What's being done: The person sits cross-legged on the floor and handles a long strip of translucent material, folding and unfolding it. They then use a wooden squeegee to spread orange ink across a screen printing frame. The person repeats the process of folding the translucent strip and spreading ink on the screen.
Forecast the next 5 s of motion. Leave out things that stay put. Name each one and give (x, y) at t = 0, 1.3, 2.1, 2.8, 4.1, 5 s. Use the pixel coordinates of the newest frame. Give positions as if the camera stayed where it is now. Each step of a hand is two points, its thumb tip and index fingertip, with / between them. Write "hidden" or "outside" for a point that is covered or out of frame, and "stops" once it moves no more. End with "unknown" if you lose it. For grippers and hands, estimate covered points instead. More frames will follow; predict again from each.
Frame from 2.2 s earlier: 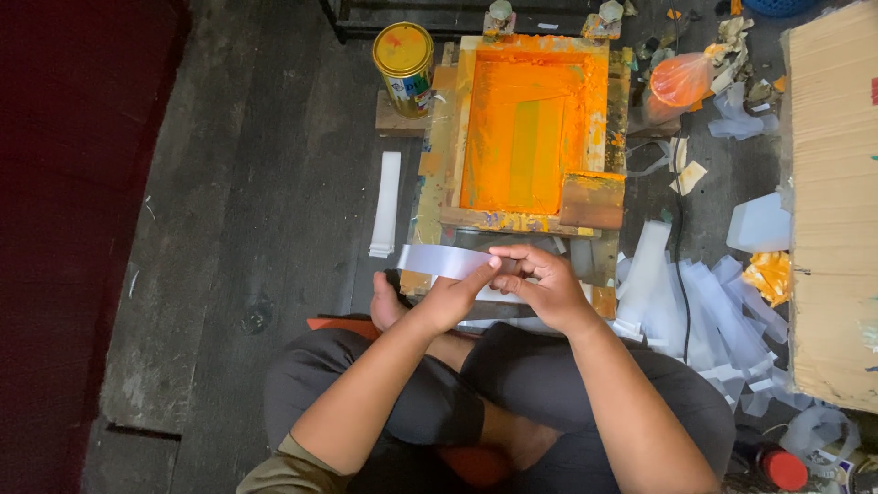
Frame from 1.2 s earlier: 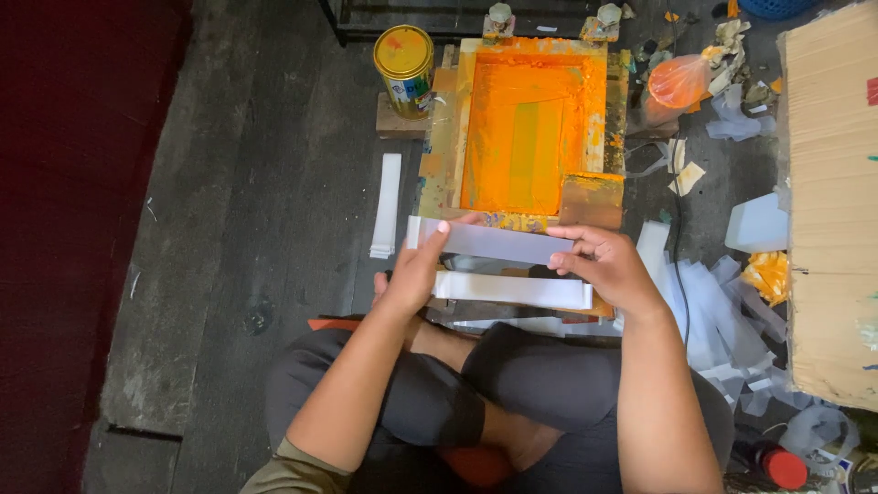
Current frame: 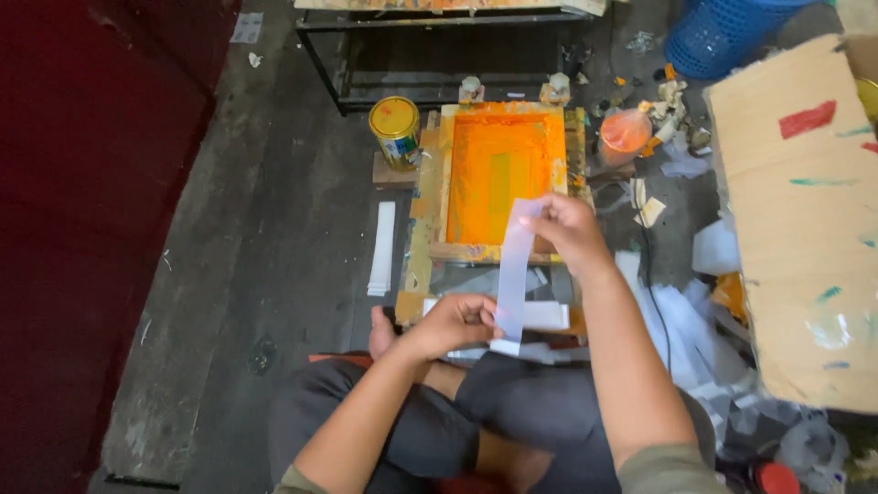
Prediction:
long translucent strip: (513, 274) (496, 244) (495, 216) stops
wooden squeegee: hidden (583, 154) (582, 151) (581, 154) (579, 159) (573, 172)
orange-inked wooden screen printing frame: (501, 181) (504, 136) (507, 134) (506, 135) (505, 140) (506, 149)
left hand: (501, 338)/(507, 316) (488, 282)/(490, 263) (520, 296)/(502, 264) (522, 297)/(503, 263) (521, 287)/(514, 266) (493, 255)/(480, 223)
right hand: (522, 220)/(525, 210) (529, 198)/(535, 182) (530, 197)/(534, 181) (532, 197)/(535, 185) (529, 207)/(535, 189) (528, 223)/(542, 188)

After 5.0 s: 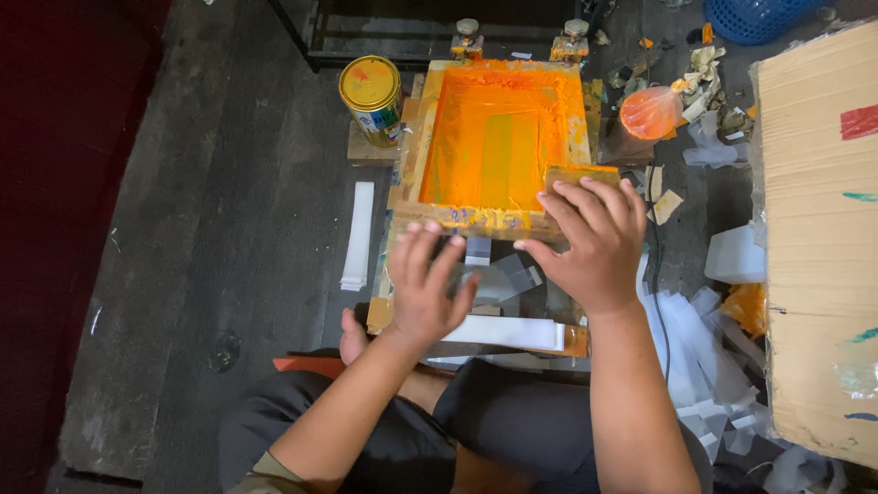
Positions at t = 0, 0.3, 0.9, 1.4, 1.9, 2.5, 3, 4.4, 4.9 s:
wooden squeegee: (582, 184) (558, 238) (549, 254) (506, 162) (505, 176) (506, 241) (515, 173) (499, 241) (511, 160)
orange-inked wooden screen printing frame: (499, 144) (501, 162) (499, 172) stops
left hand: (477, 276)/(462, 241) (455, 254)/(417, 203) (459, 249)/(431, 201) (463, 170)/(444, 126) (461, 195)/(441, 147) (451, 246)/(434, 208) (457, 206)/(437, 170) (452, 258)/(434, 223) (461, 224)/(442, 187)
right hand: (522, 238)/(541, 199) (516, 265)/(524, 211) (533, 278)/(520, 232) (491, 183)/(480, 137) (501, 194)/(480, 154) (487, 248)/(481, 245) (492, 181)/(499, 179) (481, 248)/(478, 237) (493, 165)/(491, 159)

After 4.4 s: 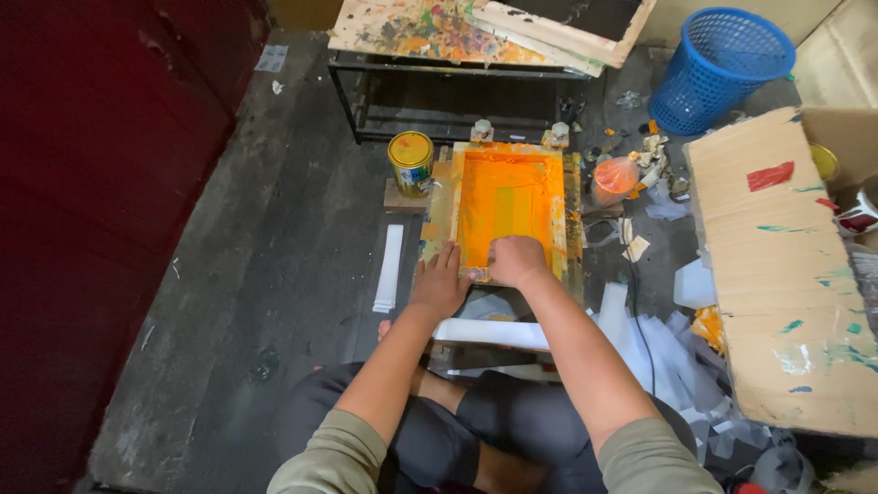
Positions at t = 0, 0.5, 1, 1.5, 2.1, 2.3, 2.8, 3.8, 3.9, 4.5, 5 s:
wooden squeegee: (510, 261) (517, 204) (510, 215) (509, 266) (509, 221) (497, 208) (494, 230) (500, 227) (500, 216) (496, 240) (497, 273)
left hand: (475, 272)/(459, 247) (481, 246)/(465, 221) (477, 241)/(462, 209) (477, 272)/(461, 245) (480, 252)/(469, 217) (485, 230)/(483, 196) (486, 239)/(486, 222) (490, 234)/(489, 224) (488, 221)/(490, 210) (489, 248)/(489, 236) (487, 278)/(488, 268)
right hand: (497, 265)/(493, 259) (502, 207)/(501, 202) (500, 231)/(491, 203) (497, 278)/(484, 258) (506, 227)/(495, 218) (505, 219)/(495, 199) (505, 238)/(491, 216) (511, 232)/(504, 224) (513, 222)/(504, 210) (512, 250)/(502, 227) (512, 282)/(504, 263)

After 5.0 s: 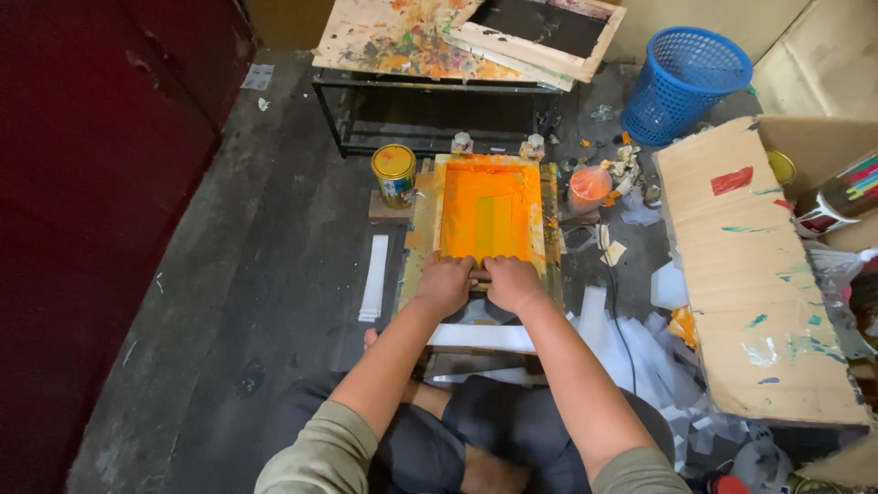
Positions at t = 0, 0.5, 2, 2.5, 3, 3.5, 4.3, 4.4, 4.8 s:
wooden squeegee: (480, 274) (484, 240) (485, 236) (483, 229) (482, 270) (482, 246) (481, 261) (480, 269) (477, 271)
left hand: (470, 280)/(471, 271) (472, 246)/(474, 234) (480, 242)/(479, 233) (475, 234)/(477, 219) (476, 274)/(475, 268) (475, 251)/(477, 242) (475, 268)/(475, 253) (477, 277)/(476, 263) (476, 281)/(474, 266)
right hand: (494, 283)/(486, 265) (497, 245)/(492, 241) (495, 241)/(489, 235) (494, 234)/(484, 221) (491, 278)/(489, 278) (494, 252)/(487, 243) (496, 270)/(486, 254) (494, 277)/(484, 262) (492, 275)/(482, 270)

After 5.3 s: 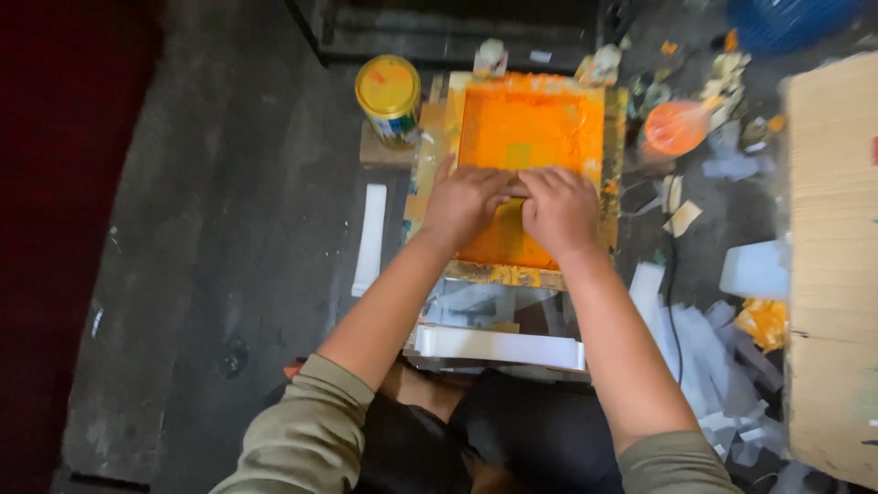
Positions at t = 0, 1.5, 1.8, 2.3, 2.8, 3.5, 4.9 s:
wooden squeegee: (513, 188) (609, 286) (594, 288) (583, 283) (574, 276) (583, 280) (642, 268)
left hand: (505, 198)/(511, 176) (466, 306)/(473, 283) (466, 297)/(469, 272) (466, 298)/(462, 273) (472, 294)/(464, 277) (467, 294)/(465, 277) (485, 290)/(492, 273)
right hand: (535, 199)/(519, 175) (607, 273)/(589, 252) (590, 283)/(570, 267) (545, 299)/(554, 255) (529, 300)/(540, 256) (544, 288)/(543, 255) (558, 268)/(596, 237)

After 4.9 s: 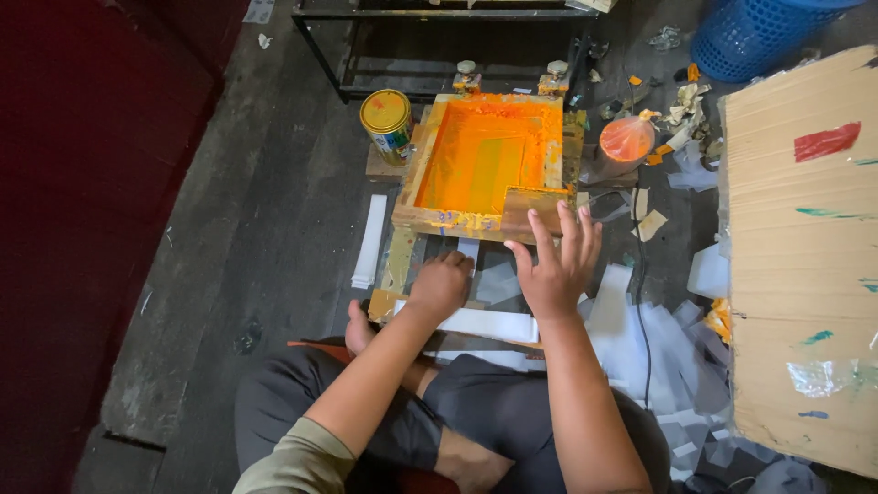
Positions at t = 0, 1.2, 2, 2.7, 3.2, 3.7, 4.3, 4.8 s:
long translucent strip: (469, 248) (441, 296) (477, 277) (493, 285) (457, 255) (451, 253) (436, 243) (403, 266)
wooden squeegee: (536, 213) (521, 245) (502, 240) stops
left hand: (463, 279)/(471, 264) (372, 281)/(374, 272) (413, 267)/(414, 257) (440, 285)/(436, 271) (404, 256)/(398, 246) (397, 254)/(393, 245) (380, 245)/(401, 225) (443, 275)/(457, 260)
right hand: (506, 241)/(531, 212) (508, 264)/(515, 231) (429, 305)/(446, 243) (442, 281)/(427, 259) (499, 248)/(482, 234) (498, 249)/(493, 250) (487, 254)/(488, 248) (447, 284)/(446, 277)

